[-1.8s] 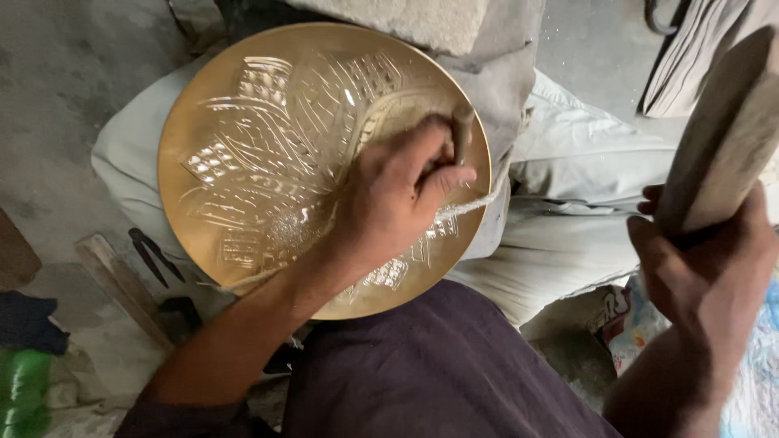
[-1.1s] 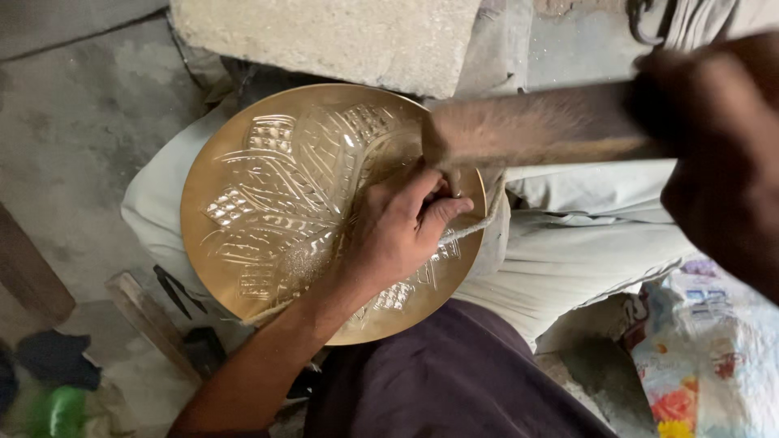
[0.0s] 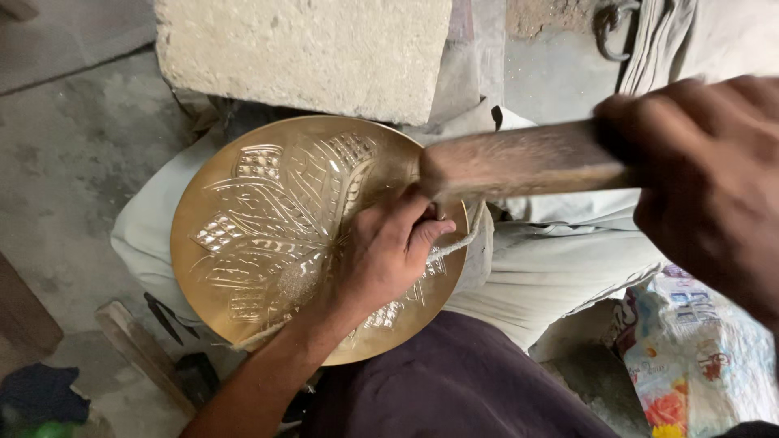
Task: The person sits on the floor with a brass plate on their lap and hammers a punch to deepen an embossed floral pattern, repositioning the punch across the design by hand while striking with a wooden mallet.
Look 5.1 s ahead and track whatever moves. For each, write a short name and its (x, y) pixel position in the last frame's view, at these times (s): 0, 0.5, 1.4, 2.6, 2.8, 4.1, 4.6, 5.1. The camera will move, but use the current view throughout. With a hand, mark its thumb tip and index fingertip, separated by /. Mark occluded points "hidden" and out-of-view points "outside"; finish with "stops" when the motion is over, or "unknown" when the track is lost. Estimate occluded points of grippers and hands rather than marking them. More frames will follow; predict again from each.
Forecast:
metal punch: (436, 207) (437, 208) (439, 201) (443, 202) (446, 204) (269, 404) (215, 400) (235, 404)
wooden mallet stick: (566, 158) (590, 156) (644, 123) (657, 121) (633, 130) (653, 306) (713, 399) (736, 385)
left hand: (451, 219)/(435, 203) (450, 220)/(442, 196) (450, 223)/(438, 202) (448, 227)/(443, 196) (447, 227)/(443, 195) (317, 412)/(286, 390) (257, 401)/(201, 376) (262, 407)/(234, 394)
right hand: (626, 148)/(608, 116) (650, 162)/(634, 119) (614, 179)/(601, 149) (642, 158)/(613, 134) (625, 164)/(612, 136) (611, 295)/(650, 281) (653, 392)/(675, 364) (647, 381)/(668, 353)

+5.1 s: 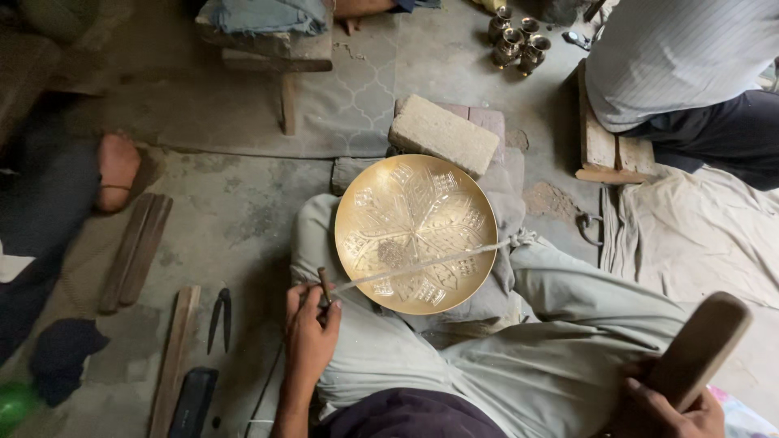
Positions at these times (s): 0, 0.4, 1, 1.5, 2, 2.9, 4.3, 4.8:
metal punch: (326, 287) (329, 289) (324, 263) (343, 207) (377, 194) (421, 178) (485, 206) (487, 206)
wooden mallet stick: (688, 365) (667, 375) (673, 338) (654, 304) (653, 310) (638, 306) (552, 154) (556, 174)
left hand: (339, 299)/(330, 280) (346, 291)/(334, 273) (335, 269)/(325, 245) (366, 215)/(349, 199) (399, 210)/(385, 192) (439, 189)/(428, 178) (492, 217)/(481, 212) (493, 219)/(483, 214)
right hand: (628, 374)/(638, 351) (621, 357)/(635, 349) (616, 327)/(633, 311) (612, 294)/(629, 292) (609, 301)/(629, 298) (605, 292)/(623, 294) (576, 162)/(559, 137) (591, 184)/(573, 153)

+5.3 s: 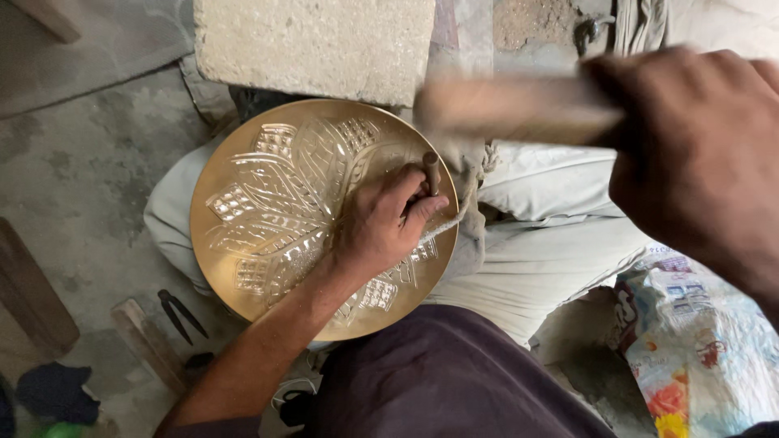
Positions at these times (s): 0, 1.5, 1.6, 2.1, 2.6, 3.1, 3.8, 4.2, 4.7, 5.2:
metal punch: (432, 174) (445, 178) (446, 178) (449, 178) (450, 179) stops
wooden mallet stick: (554, 112) (663, 111) (570, 149) (596, 140) (659, 136) (644, 142) (637, 145) (594, 132) (614, 132) (572, 154)
left hand: (443, 199)/(427, 188) (450, 205)/(435, 190) (450, 204)/(438, 189) (454, 206)/(441, 190) (453, 208)/(443, 190) (454, 208)/(443, 189) (456, 209)/(443, 191) (454, 211)/(442, 189) (455, 211)/(445, 192) (456, 211)/(447, 194)
right hand: (621, 121)/(597, 52) (646, 157)/(623, 107) (637, 164)/(624, 114) (631, 178)/(634, 123) (634, 174)/(617, 139) (627, 180)/(623, 143) (588, 177)/(594, 139) (597, 160)/(597, 132) (610, 158)/(583, 133) (603, 169)/(595, 135)

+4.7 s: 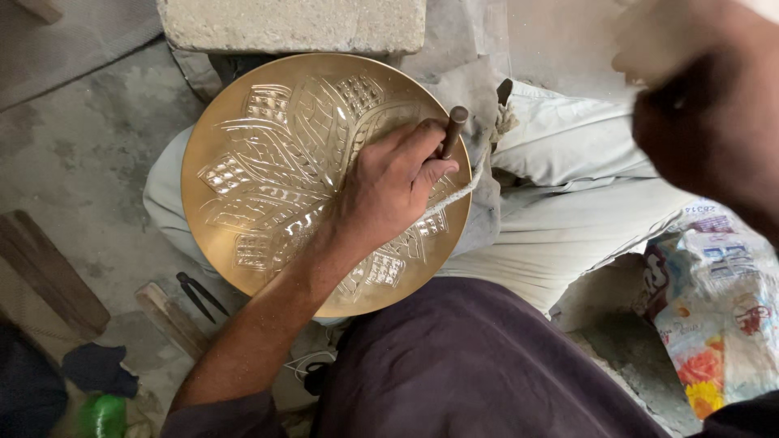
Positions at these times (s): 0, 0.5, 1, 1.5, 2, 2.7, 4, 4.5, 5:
metal punch: (452, 133) (457, 133) (460, 134) (460, 135) (439, 126) (441, 132) (171, 327) (255, 311) (211, 312)
wooden mallet stick: (657, 49) (601, 83) (618, 71) (613, 96) (621, 122) (571, 115) (628, 243) (548, 249) (507, 204)
left hand: (459, 166)/(446, 144) (460, 166)/(449, 147) (455, 165)/(452, 138) (455, 162)/(454, 139) (451, 150)/(443, 132) (442, 150)/(432, 128) (223, 311)/(187, 307) (285, 304)/(246, 301) (255, 310)/(210, 289)
right hand: (652, 85)/(616, 54) (642, 99)/(632, 53) (654, 111)/(647, 61) (656, 124)/(650, 67) (667, 140)/(677, 113) (649, 145)/(640, 96) (592, 240)/(609, 229) (522, 268)/(511, 228) (454, 237)/(468, 183)

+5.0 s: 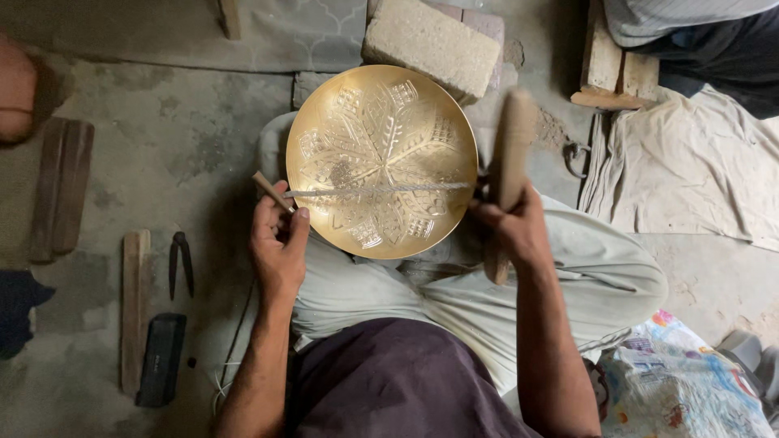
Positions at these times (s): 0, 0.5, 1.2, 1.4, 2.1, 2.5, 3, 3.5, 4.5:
metal punch: (275, 195) (281, 197) (277, 185) (379, 127) (464, 153) (459, 156) (469, 170) (486, 166) (500, 175)
wooden mallet stick: (509, 185) (522, 177) (540, 187) (557, 220) (572, 159) (538, 118) (546, 157) (593, 160) (582, 176)
engraved brass plate: (382, 162) (399, 163) (392, 176) stops
left hand: (307, 207)/(284, 178) (308, 213)/(301, 203) (318, 202)/(294, 187) (405, 151)/(391, 130) (469, 169)/(462, 150) (467, 169)/(457, 157) (465, 182)/(466, 165) (478, 179)/(485, 165) (479, 188)/(495, 169)
right hand: (469, 201)/(486, 171) (488, 198)/(511, 165) (510, 200)/(525, 182) (529, 224)/(542, 218) (564, 189)/(586, 149) (579, 137)/(567, 106) (593, 168)/(587, 133) (587, 183)/(594, 151) (577, 191)/(578, 164)

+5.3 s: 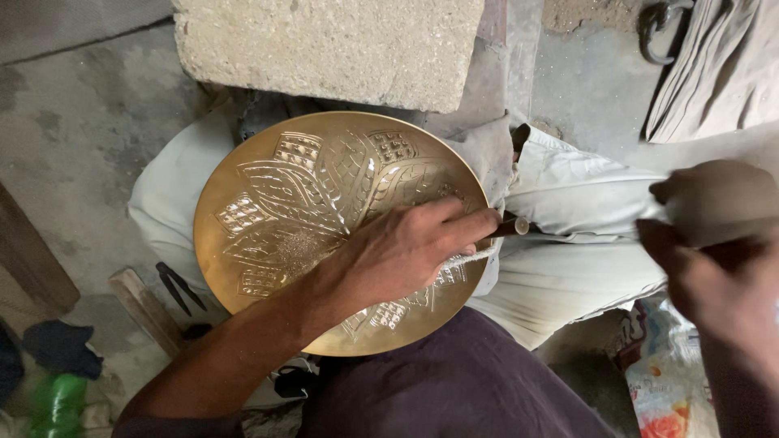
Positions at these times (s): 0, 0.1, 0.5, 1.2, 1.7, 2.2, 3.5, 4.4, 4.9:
metal punch: (508, 227) (506, 228) (507, 226) (507, 225) (505, 225) (509, 226) (460, 220) (436, 216) (452, 231)
wooden mallet stick: (721, 204) (706, 196) (727, 207) (671, 212) (724, 215) (729, 240) (707, 198) (592, 253) (530, 211)
left hand: (466, 246)/(493, 219) (468, 245)/(494, 221) (466, 245)/(494, 218) (467, 245)/(496, 223) (468, 248)/(491, 224) (471, 248)/(496, 223) (443, 244)/(455, 217) (441, 245)/(443, 215) (437, 251)/(444, 230)
right hand: (648, 216)/(670, 178) (651, 232)/(654, 195) (659, 222)/(695, 176) (656, 238)/(685, 197) (650, 224)/(676, 192) (667, 252)/(688, 214) (621, 233)/(640, 197) (611, 289)/(660, 237) (566, 280)/(597, 249)

